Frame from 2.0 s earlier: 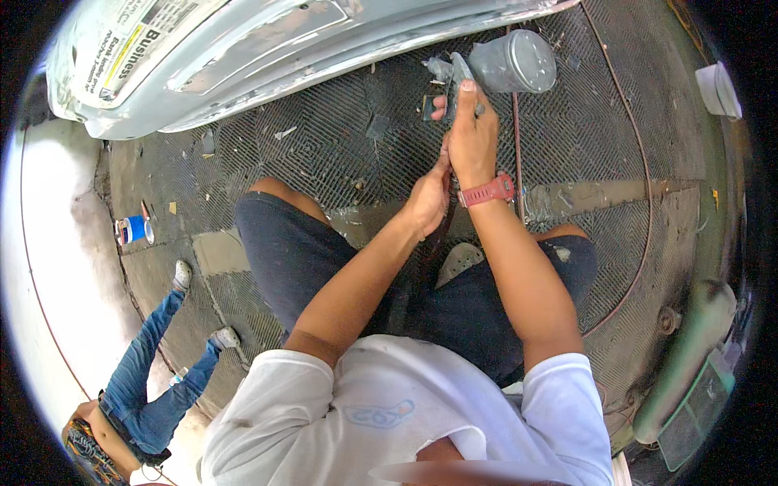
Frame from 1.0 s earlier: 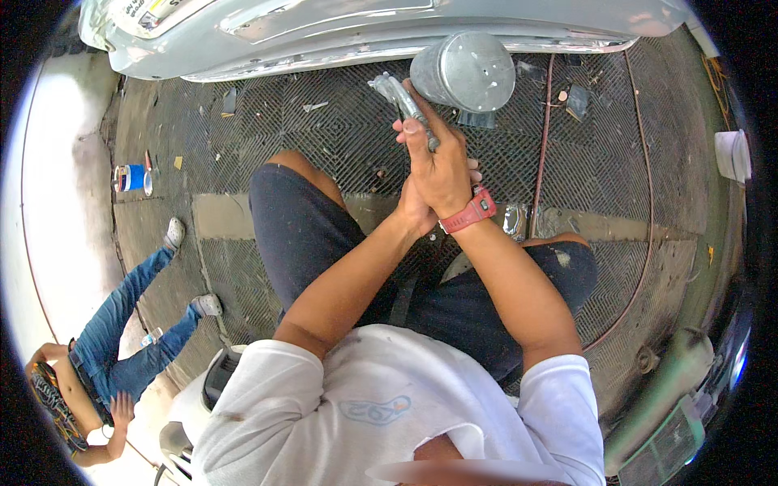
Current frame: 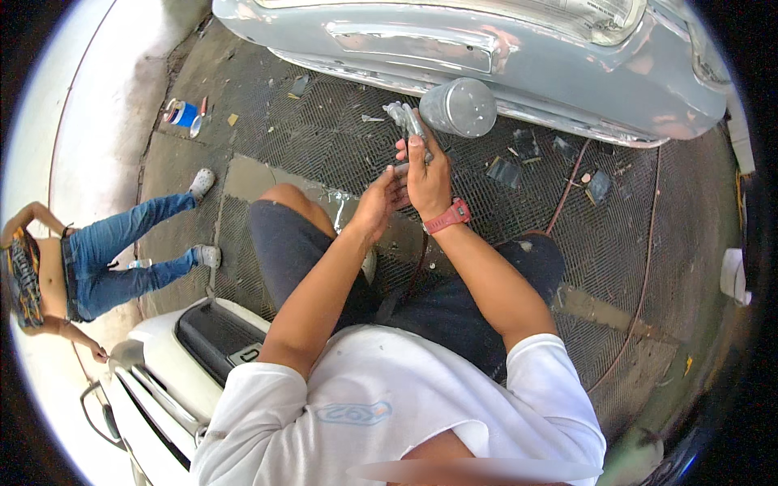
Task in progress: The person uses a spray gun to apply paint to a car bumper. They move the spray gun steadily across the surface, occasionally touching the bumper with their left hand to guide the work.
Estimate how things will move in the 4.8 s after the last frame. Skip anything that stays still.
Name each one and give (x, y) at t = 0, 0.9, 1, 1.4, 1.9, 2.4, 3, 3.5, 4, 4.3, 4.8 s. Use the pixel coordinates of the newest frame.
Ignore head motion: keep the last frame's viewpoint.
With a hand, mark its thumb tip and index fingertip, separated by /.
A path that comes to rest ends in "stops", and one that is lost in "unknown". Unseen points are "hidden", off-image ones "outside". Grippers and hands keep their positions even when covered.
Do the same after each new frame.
gray paint spray gun with cup: (433, 118) (390, 111) (386, 111) (325, 119) (290, 99) (293, 92) (304, 105) (299, 107) (295, 103) (285, 93) (289, 100)
left hand: (391, 166)/(410, 166) (383, 109)/(390, 74) (384, 108)/(395, 72) (354, 93)/(365, 61) (360, 79)/(362, 49) (320, 86)/(323, 56) (291, 47)/(282, 31) (278, 23)/(266, 14) (291, 47)/(280, 31) (318, 57)/(298, 38) (287, 52)/(267, 38)
right hand: (413, 138)/(415, 113) (379, 121)/(370, 128) (373, 121)/(366, 128) (313, 124)/(317, 134) (281, 104)/(295, 114) (284, 94)/(297, 106) (293, 108)/(310, 112) (288, 111)/(300, 125) (282, 107)/(303, 112) (271, 99)/(298, 91) (274, 105)/(302, 100)

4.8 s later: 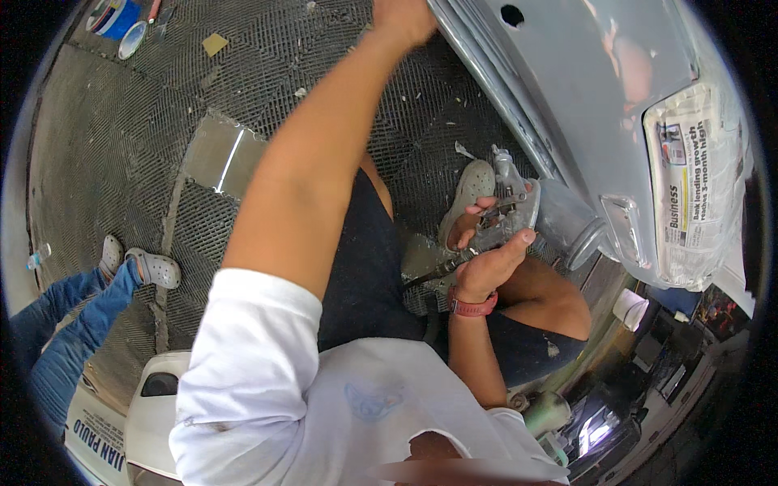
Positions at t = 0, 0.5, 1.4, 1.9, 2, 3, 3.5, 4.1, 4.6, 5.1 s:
gray paint spray gun with cup: (535, 213) (531, 211) (534, 213) (522, 208) (521, 208) (515, 203) (525, 206) (534, 211) (543, 228) (549, 242)
left hand: (424, 8)/outside (444, 40)/(446, 4) (466, 93)/(471, 47) (421, 33)/outside (420, 23)/outside outside (426, 42)/(433, 8) (483, 127)/(513, 109) (508, 137)/(531, 116) (522, 179)/(553, 156)
right hand: (537, 231)/(514, 189) (532, 229)/(505, 192) (541, 229)/(508, 196) (527, 227)/(488, 197) (526, 227)/(487, 198) (520, 223)/(479, 197) (526, 217)/(488, 197) (536, 224)/(501, 200) (543, 241)/(513, 211) (549, 257)/(534, 222)

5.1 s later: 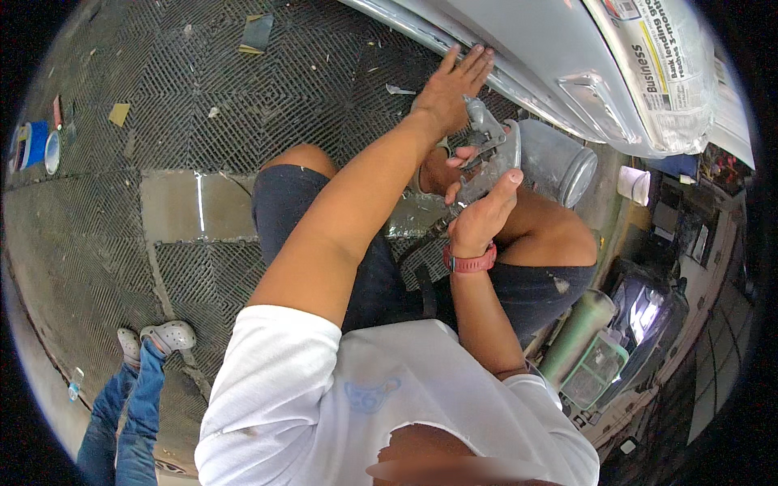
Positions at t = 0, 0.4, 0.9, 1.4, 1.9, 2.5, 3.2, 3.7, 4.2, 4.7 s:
gray paint spray gun with cup: (518, 151) (515, 177) (501, 169) (536, 160) (531, 159) (539, 162) (544, 161) (546, 163) (551, 163) (564, 174)
left hand: (468, 95)/(490, 58) (436, 54)/(444, 11) (428, 42)/(440, 7) (446, 93)/(484, 53) (404, 30)/outside (388, 48)/outside (395, 35)/outside (441, 88)/(468, 39) (413, 52)/outside (481, 96)/(505, 65)
right hand: (523, 168)/(495, 135) (520, 194)/(484, 165) (506, 184)/(461, 166) (541, 174)/(498, 155) (532, 177)/(491, 163) (541, 180)/(500, 157) (551, 175)/(511, 157) (550, 177)/(511, 161) (556, 178)/(518, 161) (569, 181)/(535, 162)

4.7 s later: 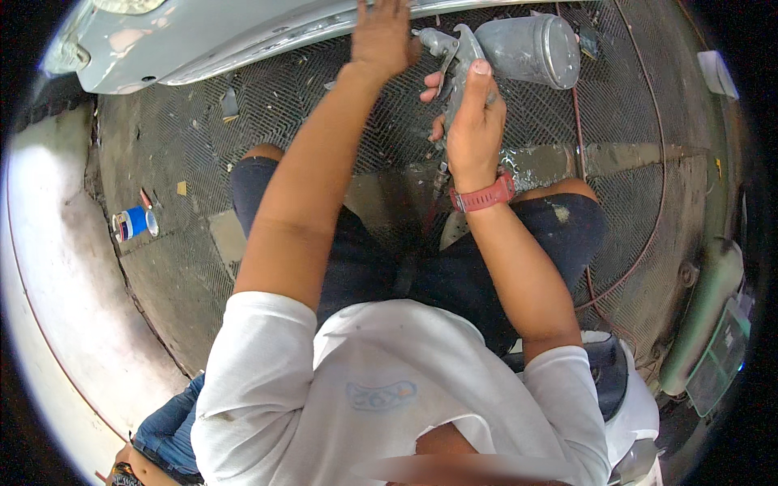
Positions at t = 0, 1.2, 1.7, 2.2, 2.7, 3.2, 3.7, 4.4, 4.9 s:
gray paint spray gun with cup: (484, 56) (474, 48) (505, 53) (504, 48) (523, 55) (489, 43) (371, 41) (552, 59) (604, 91)
left hand: (406, 38)/outside (355, 70)/(327, 26) (443, 59)/(430, 12) (412, 58)/(412, 9) (451, 50)/(454, 1) (419, 56)/(422, 8) (332, 78)/(315, 32) (451, 52)/(465, 9) (527, 40)/(544, 1)
right hand: (481, 60)/(438, 69) (467, 47)/(432, 61) (505, 48)/(465, 57) (501, 43)/(462, 52) (521, 51)/(479, 53) (487, 36)/(451, 47) (362, 46)/(344, 68) (548, 52)/(508, 50) (604, 87)/(565, 72)

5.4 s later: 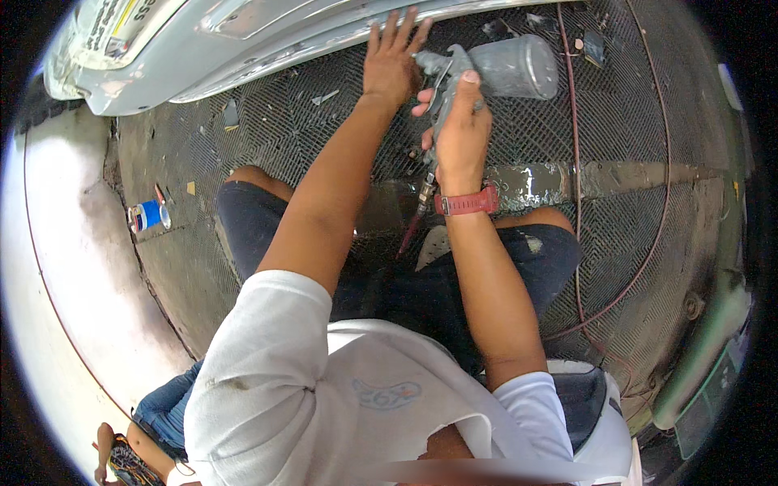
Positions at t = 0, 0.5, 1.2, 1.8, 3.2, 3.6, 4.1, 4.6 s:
gray paint spray gun with cup: (474, 72) (403, 78) (284, 123) (222, 133) (173, 139) (182, 137) (205, 135) (211, 132)
left hand: (418, 60)/(421, 16) (304, 49)/(342, 34) (211, 79)/(225, 68) (263, 68)/(245, 59) (183, 91)/(194, 72) (206, 74)/(191, 73) (236, 81)/(205, 75) (280, 77)/(247, 50)
right hand: (471, 72)/(433, 82) (391, 86)/(375, 95) (279, 137)/(290, 140) (216, 147)/(238, 149) (160, 163)/(189, 122) (167, 158)/(203, 126) (196, 149)/(225, 137) (203, 146)/(233, 142)

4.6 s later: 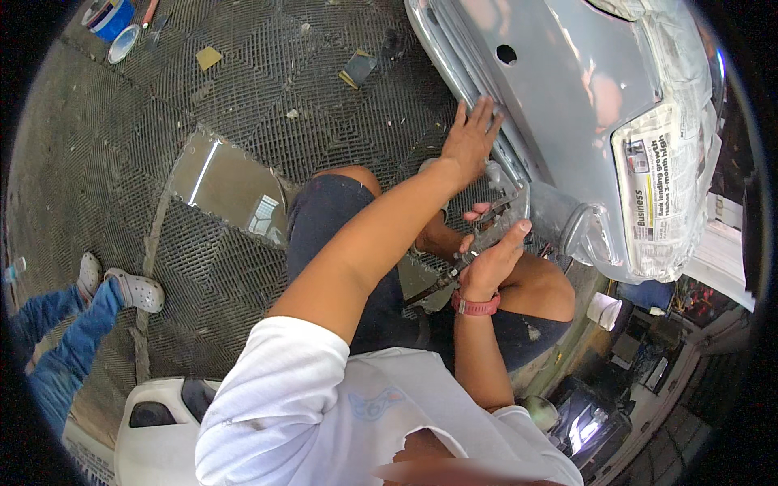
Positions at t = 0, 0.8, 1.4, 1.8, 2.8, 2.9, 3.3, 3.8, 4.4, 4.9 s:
gray paint spray gun with cup: (528, 209) (535, 219) (539, 222) (535, 225) (536, 285) (540, 286) (553, 292) (558, 290) (567, 298) (567, 316)
left hand: (479, 152)/(496, 112) (486, 149)/(509, 126) (479, 149)/(505, 116) (472, 152)/(503, 118) (491, 199)/(526, 183) (494, 200)/(530, 184) (510, 203)/(535, 178) (521, 232)/(555, 217) (534, 250)/(566, 246) (549, 250)/(574, 245)
right hand: (531, 220)/(493, 204) (538, 232)/(503, 213) (540, 228)/(507, 211) (537, 234)/(501, 217) (532, 293)/(511, 273) (538, 294)/(517, 274) (552, 300)/(537, 280) (560, 296)/(552, 276) (570, 300)/(566, 286) (568, 316)/(568, 306)

